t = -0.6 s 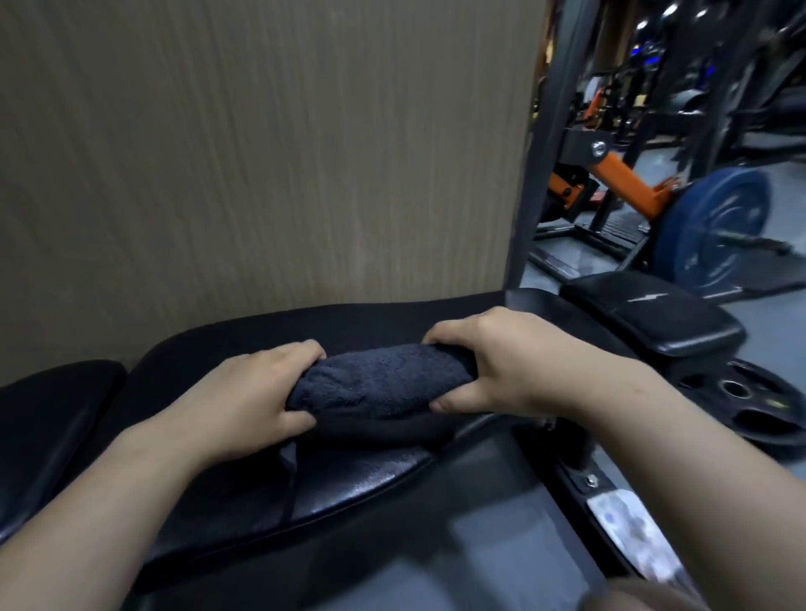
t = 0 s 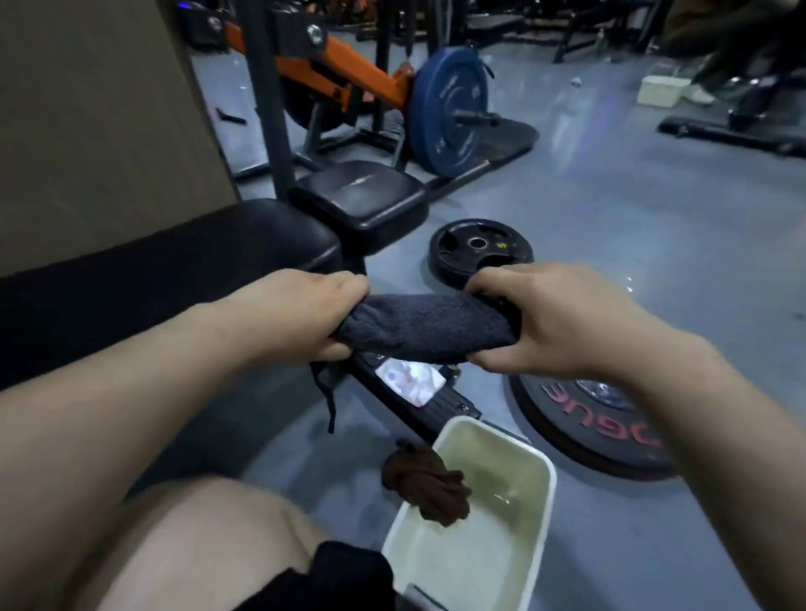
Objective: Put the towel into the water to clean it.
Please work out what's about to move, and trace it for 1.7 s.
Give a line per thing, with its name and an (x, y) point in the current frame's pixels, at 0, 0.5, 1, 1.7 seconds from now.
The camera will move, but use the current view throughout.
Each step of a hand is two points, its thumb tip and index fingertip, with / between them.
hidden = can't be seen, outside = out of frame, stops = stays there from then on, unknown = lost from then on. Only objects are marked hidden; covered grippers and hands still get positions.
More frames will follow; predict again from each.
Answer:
dark gray rolled towel: (428, 326) (555, 467) (546, 491) (547, 502)
left hand: (353, 345)/(353, 308) (503, 451)/(510, 421) (495, 456)/(505, 439) (501, 482)/(509, 468)
right hand: (475, 357)/(470, 310) (605, 510)/(612, 475) (578, 525)/(585, 499) (573, 518)/(572, 492)

